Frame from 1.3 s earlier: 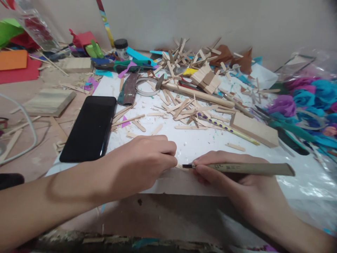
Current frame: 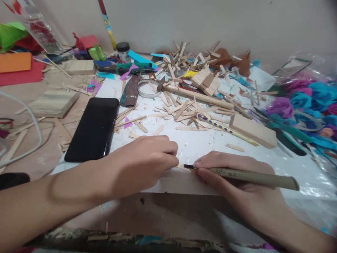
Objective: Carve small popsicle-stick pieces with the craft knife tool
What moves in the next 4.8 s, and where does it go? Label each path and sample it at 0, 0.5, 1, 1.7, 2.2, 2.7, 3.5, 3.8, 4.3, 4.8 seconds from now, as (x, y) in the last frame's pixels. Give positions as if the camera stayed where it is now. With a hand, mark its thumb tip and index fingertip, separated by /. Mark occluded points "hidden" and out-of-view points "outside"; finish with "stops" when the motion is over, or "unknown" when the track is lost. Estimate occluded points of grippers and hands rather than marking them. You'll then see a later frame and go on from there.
olive-handled craft knife: (242, 176) (238, 164) (252, 189) (244, 187) (238, 190) (226, 186) (223, 186) stops
carved popsicle stick: (182, 167) (183, 167) (190, 175) (188, 174) (186, 173) stops
left hand: (167, 160)/(164, 175) (168, 158)/(165, 174) (169, 169)/(171, 182) (169, 168)/(174, 180) (170, 169)/(179, 179) (172, 174)/(179, 182) (172, 174)/(179, 184) (172, 170)/(179, 180) stops
right hand: (197, 167)/(196, 176) (197, 158)/(198, 170) (242, 187)/(215, 178) (233, 185)/(224, 186) (234, 188)/(219, 186) (237, 194)/(221, 184) (236, 197)/(218, 187) (231, 193)/(213, 187) (232, 194)/(213, 185) (232, 190)/(209, 184)

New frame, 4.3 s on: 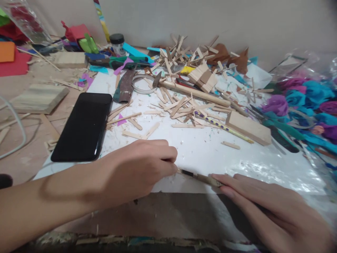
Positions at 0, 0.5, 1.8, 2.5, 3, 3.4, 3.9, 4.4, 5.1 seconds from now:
olive-handled craft knife: (218, 183) (217, 183) (236, 153) (233, 152) (228, 155) (217, 159) (253, 154) (269, 159) (262, 139)
carved popsicle stick: (180, 171) (179, 171) (183, 167) (183, 167) (182, 167) (180, 166) (183, 165) (191, 157) (195, 147)
left hand: (165, 172)/(173, 182) (166, 169)/(173, 179) (164, 168)/(168, 176) (166, 170)/(167, 176) (166, 164)/(160, 177) (163, 166)/(159, 180) (160, 171)/(163, 178) (177, 157)/(172, 168) (181, 149)/(174, 168)
right hand: (227, 192)/(208, 183) (227, 188)/(205, 183) (210, 150)/(214, 167) (205, 151)/(209, 167) (197, 157)/(204, 172) (182, 164)/(187, 174) (216, 153)/(222, 163) (234, 158)/(239, 157) (223, 138)/(216, 138)

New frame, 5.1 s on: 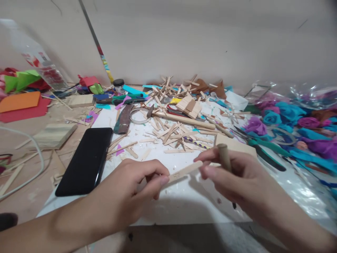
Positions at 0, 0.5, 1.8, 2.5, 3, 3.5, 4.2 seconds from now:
olive-handled craft knife: (226, 166) (207, 184) (202, 190) (211, 178) (221, 162) (223, 166) (226, 165)
carved popsicle stick: (180, 174) (181, 184) (178, 205) (170, 173) (135, 96) (139, 109) (139, 109)
left hand: (168, 177)/(164, 195) (177, 194)/(177, 215) (183, 195)/(171, 202) (164, 156)/(158, 169) (133, 87)/(131, 88) unknown
right hand: (198, 166)/(196, 165) (171, 195)/(183, 211) (170, 208)/(180, 221) (180, 180)/(190, 203) (196, 159)/(202, 179) (199, 163)/(210, 184) (198, 170)/(190, 167)

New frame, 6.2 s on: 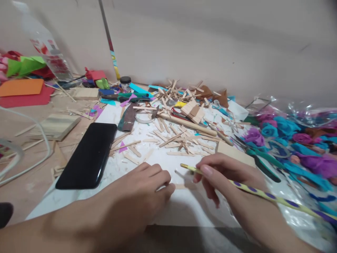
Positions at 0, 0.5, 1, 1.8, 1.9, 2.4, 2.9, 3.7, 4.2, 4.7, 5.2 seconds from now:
yellow pencil with purple dots: (258, 193) (251, 186) (230, 160) (250, 206) (254, 195) (253, 185) (250, 184) (247, 186) (245, 186) stops
left hand: (154, 205)/(167, 200) (158, 220)/(164, 218) (154, 219)/(164, 222) (153, 191)/(168, 194) (154, 191)/(167, 195) (157, 190)/(170, 194) (159, 190)/(171, 194) (159, 194)/(170, 196) (162, 196)/(167, 196) stops
right hand: (198, 167)/(197, 176) (200, 162)/(203, 191) (223, 150)/(222, 137) (183, 175)/(189, 176) (181, 177)/(191, 184) (186, 175)/(209, 193) (186, 176)/(208, 194) (187, 175)/(208, 193) stops

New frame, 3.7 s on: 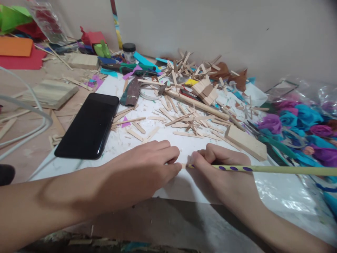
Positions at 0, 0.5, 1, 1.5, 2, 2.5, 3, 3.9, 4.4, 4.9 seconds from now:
yellow pencil with purple dots: (264, 169) (261, 168) (258, 167) (258, 167) (258, 168) (262, 168) (261, 167) stops
left hand: (164, 171)/(175, 173) (166, 173)/(173, 173) stops

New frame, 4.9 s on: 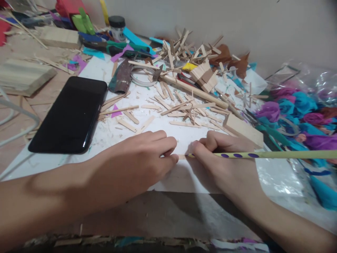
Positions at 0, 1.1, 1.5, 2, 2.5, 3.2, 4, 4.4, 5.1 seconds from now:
yellow pencil with purple dots: (264, 155) (263, 154) (263, 156) (261, 156) (261, 155) (261, 155) (263, 153) (265, 153) (287, 163)
left hand: (164, 165)/(167, 164) (166, 163)/(169, 165) (167, 164)/(167, 165) (165, 165)/(166, 167) (164, 165)/(169, 164) (165, 163)/(169, 163) (164, 164)/(168, 164) (166, 165)/(168, 166) (160, 161)/(175, 167)
right hand: (195, 143)/(219, 162) (191, 144)/(214, 165) (195, 142)/(218, 164) (194, 142)/(217, 163) (192, 143)/(215, 163) (192, 144)/(215, 164) (193, 145)/(215, 163) (191, 146)/(215, 163) (214, 121)/(216, 127)

